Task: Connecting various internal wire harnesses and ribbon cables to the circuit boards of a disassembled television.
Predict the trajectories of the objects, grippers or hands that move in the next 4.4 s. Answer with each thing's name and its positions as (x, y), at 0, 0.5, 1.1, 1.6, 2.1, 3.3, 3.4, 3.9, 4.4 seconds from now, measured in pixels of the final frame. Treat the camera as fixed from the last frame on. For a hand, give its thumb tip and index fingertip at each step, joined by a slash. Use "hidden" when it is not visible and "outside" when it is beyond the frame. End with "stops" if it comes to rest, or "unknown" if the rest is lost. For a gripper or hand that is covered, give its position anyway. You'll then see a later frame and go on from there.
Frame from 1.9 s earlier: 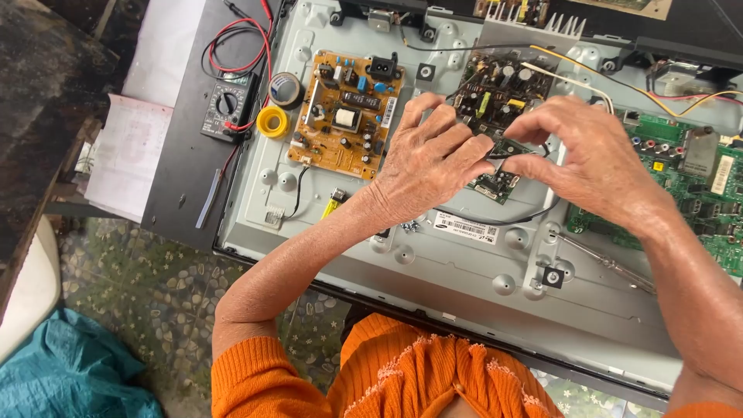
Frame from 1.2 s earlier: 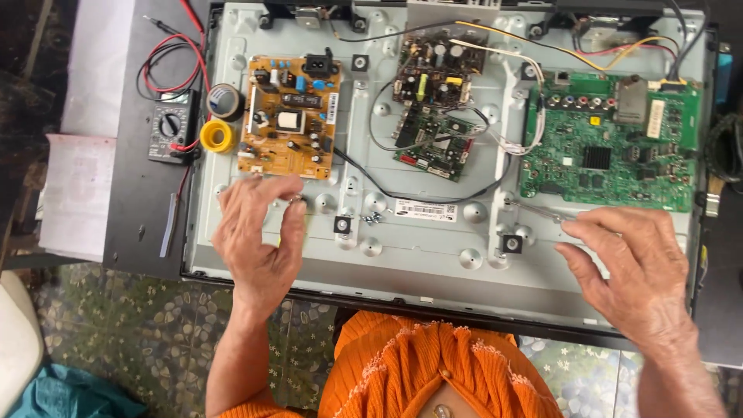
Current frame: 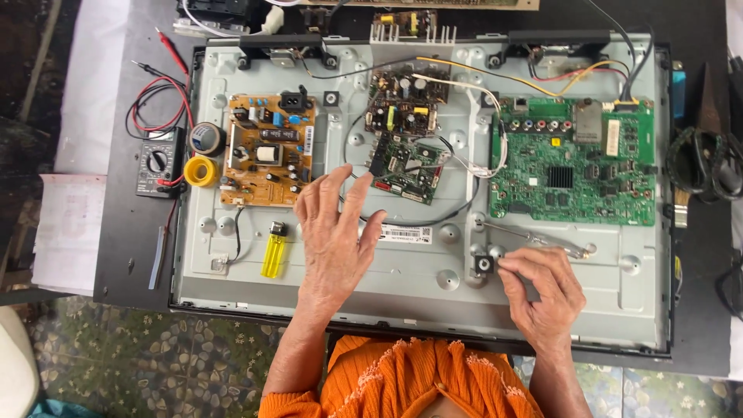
white wire pair: (492, 98) (492, 98) (492, 98) (492, 98) (492, 98) (492, 98) (492, 98) (498, 74) (481, 62)
left hand: (384, 206)/(369, 177) (366, 188)/(360, 170) (364, 189)/(361, 177) (341, 174)/(365, 156) (356, 168)/(385, 141) (374, 163)/(382, 151) (370, 153)/(381, 150) stops
right hand: (501, 266)/(503, 262) (509, 265)/(512, 258) (506, 262)/(511, 260) (504, 262)/(509, 260) (502, 260)/(507, 258) (532, 230)/(532, 223) (533, 189)/(542, 174) (500, 88)/(496, 64) (490, 63)/(503, 11)

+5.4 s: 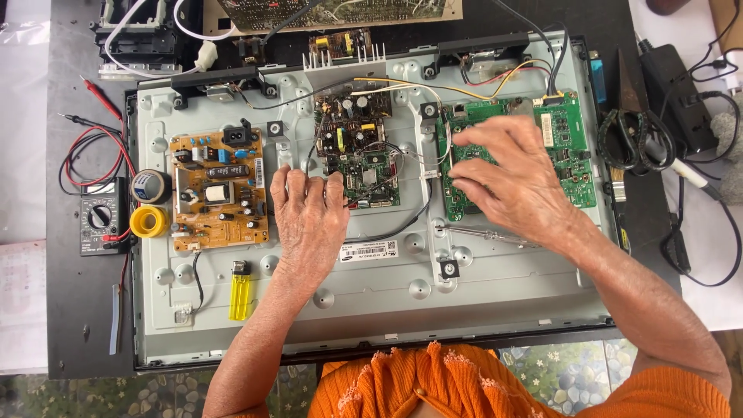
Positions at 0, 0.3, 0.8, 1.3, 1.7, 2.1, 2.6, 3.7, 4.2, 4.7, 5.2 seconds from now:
thin gray cable: (309, 154) (309, 154) (309, 154) (309, 154) (309, 154) (309, 154) (309, 154) (309, 154) (309, 154) (300, 151) (346, 90)
left hand: (336, 189)/(334, 178) (335, 188)/(333, 177) (329, 189)/(334, 177) (328, 189)/(333, 177) (331, 189)/(334, 176) (335, 191)/(335, 175) (318, 192)/(329, 177) (337, 197)/(334, 170) (339, 196)/(334, 175) (324, 179)/(330, 186) (333, 191)/(335, 178)
right hand: (455, 178)/(454, 176) (477, 173)/(474, 169) (466, 176)/(466, 173) (469, 171)/(467, 170) (476, 165)/(473, 164) (488, 155)/(485, 159) (490, 162)/(490, 162) (489, 157)/(489, 157) (485, 155)/(487, 155) (346, 106)/(327, 98) (326, 88)/(330, 93)

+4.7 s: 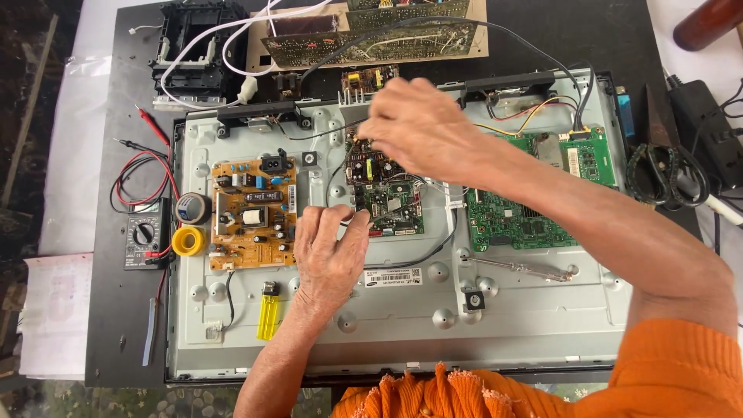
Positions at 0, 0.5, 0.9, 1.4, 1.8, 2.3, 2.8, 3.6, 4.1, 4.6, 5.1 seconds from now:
thin gray cable: (332, 179) (377, 123) (404, 136) (371, 170) (366, 148) (394, 140) (388, 125) (362, 171) (343, 190) (349, 202) (353, 202)
left hand: (356, 208)/(362, 215) (365, 220)/(367, 209) (372, 224)/(364, 203) (375, 226)/(364, 206) (374, 224)/(365, 205) (376, 218)/(365, 200) (353, 141)/(351, 137) (357, 139)/(350, 143) (354, 146)/(347, 153) (327, 144)/(338, 143) (344, 132)/(342, 141)
right hand: (378, 140)/(362, 132) (360, 123)/(363, 127) (370, 122)/(367, 125) (332, 148)/(333, 152) (320, 123)/(329, 117) (377, 106)/(388, 120) (358, 106)/(366, 100) (364, 141)/(368, 126) (354, 125)/(370, 118) (349, 96)/(357, 122) (340, 107)/(360, 120)

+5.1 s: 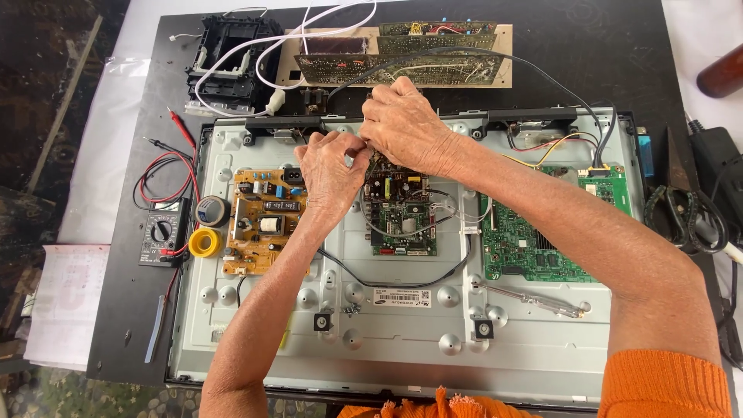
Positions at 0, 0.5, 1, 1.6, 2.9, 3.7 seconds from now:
left hand: (365, 150)/(362, 158) (376, 147)/(368, 151) (369, 149)/(366, 152) (364, 151)/(360, 151) (353, 141)/(358, 153) (342, 150)/(349, 160)
right hand: (363, 125)/(382, 139) (371, 141)/(387, 139) (378, 147)/(386, 138) (378, 149)/(386, 144) (373, 141)/(382, 146) (377, 139)/(384, 146)

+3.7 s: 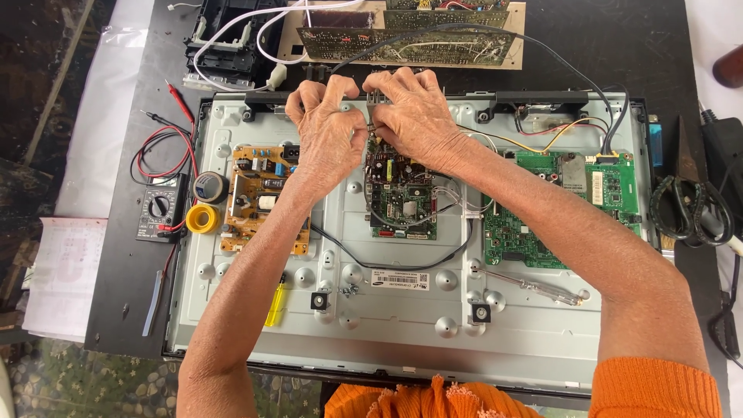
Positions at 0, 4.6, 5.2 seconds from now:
yellow lighter: (276, 303) (274, 286) (273, 279)
left hand: (345, 129)/(352, 140) (278, 285)/(275, 273) (292, 258)/(276, 254)

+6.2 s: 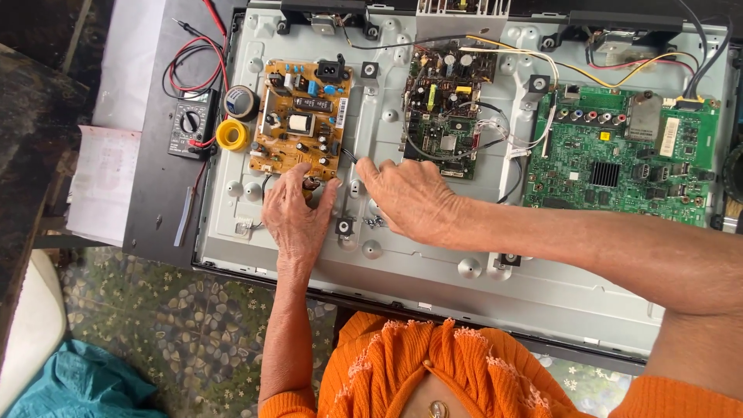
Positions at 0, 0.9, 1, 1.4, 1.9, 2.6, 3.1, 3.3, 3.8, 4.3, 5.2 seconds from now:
yellow lighter: (310, 189) (315, 189) (317, 189) (323, 191) (324, 193) (319, 197) (307, 187) (322, 188) (321, 192) (314, 199) (346, 243)
black wire harness with white connectors: (353, 158) (390, 183) (385, 180) (397, 183) (383, 178) (402, 198) (385, 194) (376, 194) (383, 197) (427, 228) (478, 237)
large green main board: (619, 156) (619, 156) (619, 156) (619, 156) (619, 156) (619, 156) (619, 156) (619, 156) (619, 156) (619, 156) (648, 168)
left hand: (336, 179)/(310, 166) (337, 179)/(314, 169) (335, 179)/(316, 170) (335, 180)/(321, 176) (336, 179)/(321, 179) (326, 181)/(324, 174) (327, 165)/(327, 152) (326, 166)/(331, 160) (324, 167)/(330, 162) (308, 165)/(326, 167) (350, 200)/(356, 199)
right hand: (391, 208)/(376, 176) (413, 198)/(401, 182) (412, 200)/(404, 184) (407, 193)/(392, 177) (411, 202)/(395, 193) (410, 204)/(393, 194) (410, 209)/(386, 209) (405, 214)/(385, 215) (402, 223)/(387, 212) (571, 156)/(565, 146) (583, 209)/(582, 200)

